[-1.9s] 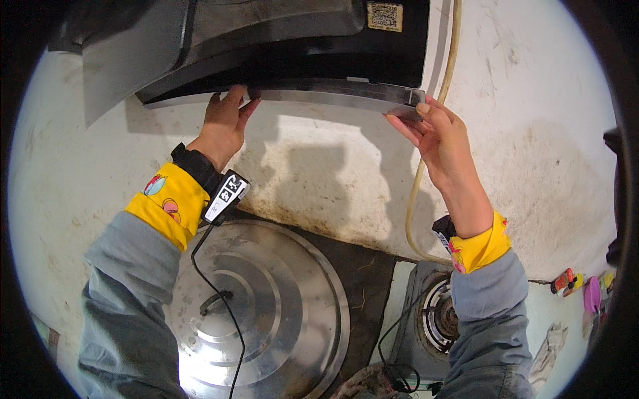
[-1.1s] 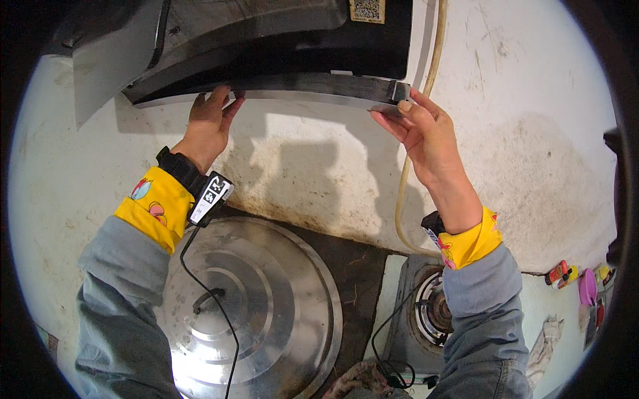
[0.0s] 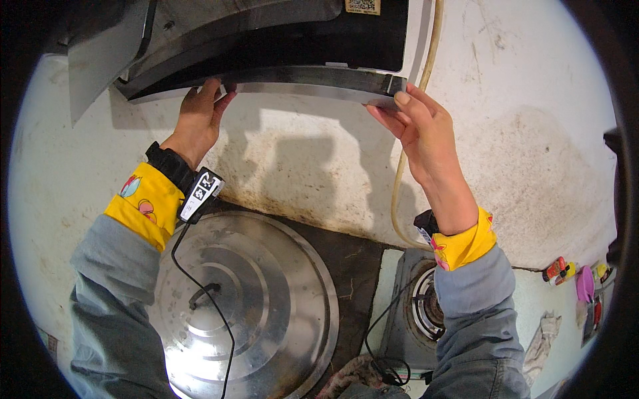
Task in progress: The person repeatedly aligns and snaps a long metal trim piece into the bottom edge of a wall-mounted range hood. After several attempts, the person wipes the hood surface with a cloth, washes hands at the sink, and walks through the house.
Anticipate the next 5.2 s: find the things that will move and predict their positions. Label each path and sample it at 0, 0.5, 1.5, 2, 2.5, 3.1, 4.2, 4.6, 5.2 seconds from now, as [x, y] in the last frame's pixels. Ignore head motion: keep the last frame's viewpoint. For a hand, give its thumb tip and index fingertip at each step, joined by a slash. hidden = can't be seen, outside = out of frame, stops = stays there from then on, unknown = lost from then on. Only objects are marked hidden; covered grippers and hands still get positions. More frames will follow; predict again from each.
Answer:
long metal trim tray: [268, 79] [267, 78] [266, 76] [268, 83] [256, 171] [216, 249] [221, 237] [196, 223] [206, 218]
left hand: [216, 81]/[220, 80] [216, 81]/[219, 82] [222, 90]/[222, 88] [234, 101]/[233, 85] [216, 166]/[213, 165] [184, 237]/[179, 229] [207, 247]/[204, 238] [206, 237]/[205, 225] [240, 247]/[238, 245]
right hand: [398, 94]/[395, 85] [396, 88]/[393, 83] [400, 89]/[398, 77] [397, 113]/[404, 89] [360, 222]/[377, 186] [322, 304]/[333, 275] [374, 276]/[372, 255] [382, 256]/[384, 231] [404, 275]/[410, 251]

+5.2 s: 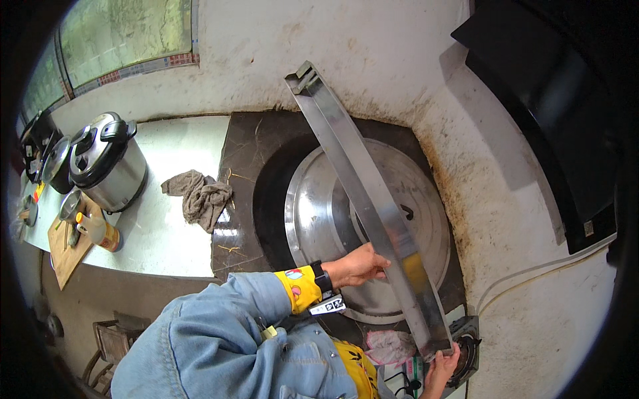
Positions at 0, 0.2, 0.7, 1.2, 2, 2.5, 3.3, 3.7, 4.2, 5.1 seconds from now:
long metal trim tray: [375, 204] [375, 203] [378, 204] [384, 203] [390, 194] [386, 195] [369, 217] [363, 215] [399, 267] [425, 282]
left hand: [393, 261]/[393, 259] [393, 269]/[398, 265] [398, 284]/[402, 281] [405, 300]/[407, 300] [406, 305]/[414, 301] [404, 306]/[413, 302] [399, 297]/[414, 291] [402, 296]/[412, 290] [395, 272]/[406, 257] [393, 262]/[399, 250]
right hand: [438, 352]/[453, 342] [435, 357]/[445, 350] [426, 368]/[435, 362] [420, 372]/[427, 369] [416, 373]/[421, 372] [414, 374]/[420, 374] [422, 370]/[434, 365] [425, 366]/[435, 363] [441, 347]/[451, 342] [464, 349]/[476, 341]

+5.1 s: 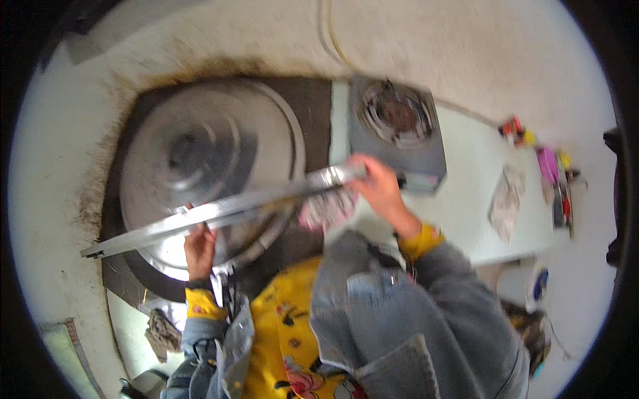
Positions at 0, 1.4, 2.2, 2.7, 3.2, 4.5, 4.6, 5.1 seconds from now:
long metal trim tray: [222, 211] outside outside outside outside outside stops
left hand: [201, 228]/[195, 214] [170, 6]/[177, 4] outside outside outside outside stops
right hand: [347, 184]/[349, 162] outside outside outside outside outside stops

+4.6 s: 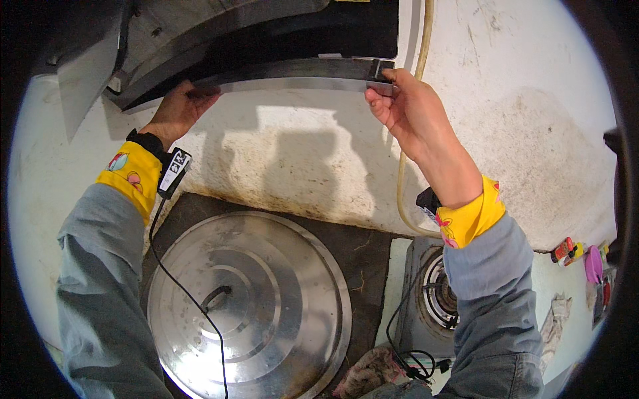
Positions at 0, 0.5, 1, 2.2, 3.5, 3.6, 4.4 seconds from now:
long metal trim tray: [255, 76] [258, 73] [256, 72] [253, 73] [255, 70] [252, 69] [249, 60]
left hand: [194, 81]/[204, 83] [196, 81]/[208, 78] [194, 80]/[204, 79] [195, 80]/[206, 79] [185, 78]/[197, 73] [182, 79]/[194, 73] [171, 89]/[186, 79]
right hand: [391, 71]/[378, 77] [392, 67]/[380, 73] [387, 68]/[373, 77] [383, 65]/[373, 73] [365, 68]/[360, 63] [361, 68]/[358, 60] [330, 84]/[352, 61]

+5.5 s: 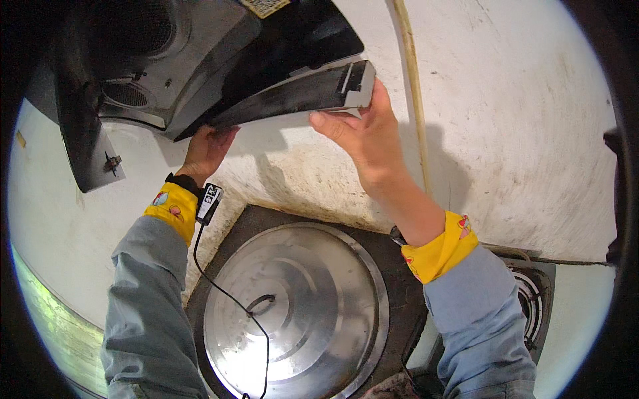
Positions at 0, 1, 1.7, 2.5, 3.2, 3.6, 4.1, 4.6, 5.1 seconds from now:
long metal trim tray: [260, 106] [243, 110] [235, 117] [238, 122] [239, 116] [251, 112] [241, 112] [247, 109] [250, 106]
left hand: [213, 123]/[223, 117] [217, 111]/[225, 110] [216, 108]/[231, 106] [220, 111]/[229, 114] [216, 121]/[227, 121] [223, 121]/[235, 116] [226, 112]/[233, 111] [222, 109]/[233, 105] [223, 105]/[232, 104]
right hand: [313, 117]/[346, 77] [322, 71]/[338, 71] [311, 77]/[330, 74] [328, 83]/[355, 72] [311, 95]/[369, 69] [335, 77]/[390, 53] [333, 73]/[352, 70] [348, 75]/[373, 73] [344, 81]/[387, 58]

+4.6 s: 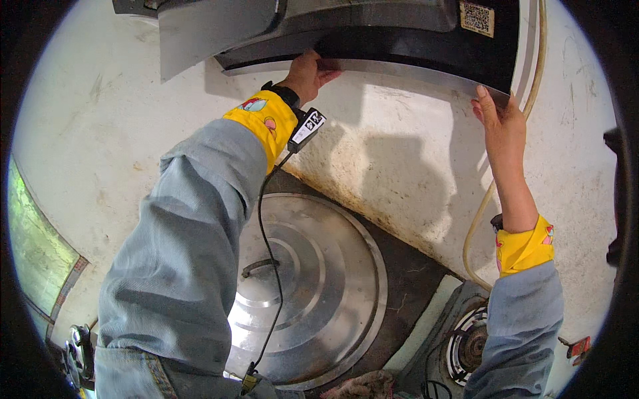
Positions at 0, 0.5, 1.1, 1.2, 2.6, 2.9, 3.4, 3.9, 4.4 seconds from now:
long metal trim tray: [364, 66] [372, 64] [373, 61] [373, 60] [350, 181] [350, 180] [354, 202] stops
pink stained cloth: [361, 386] [361, 386] [361, 386] [361, 386] [361, 386] [361, 386] [361, 386] [366, 384] [387, 365]
left hand: [316, 53]/[328, 55] [321, 50]/[329, 54] [307, 52]/[310, 53] [306, 55]/[312, 55] [336, 184]/[332, 178] [318, 159]/[319, 159] [78, 176]/[117, 160] [49, 295]/[65, 273] [112, 387]/[117, 384]
right hand: [479, 91]/[486, 96] [478, 94]/[500, 93] [466, 89]/[506, 82] [467, 88]/[505, 79] [425, 227]/[426, 225] [426, 223]/[427, 223] [406, 217]/[403, 213] [368, 382]/[392, 358] [392, 371]/[398, 357]

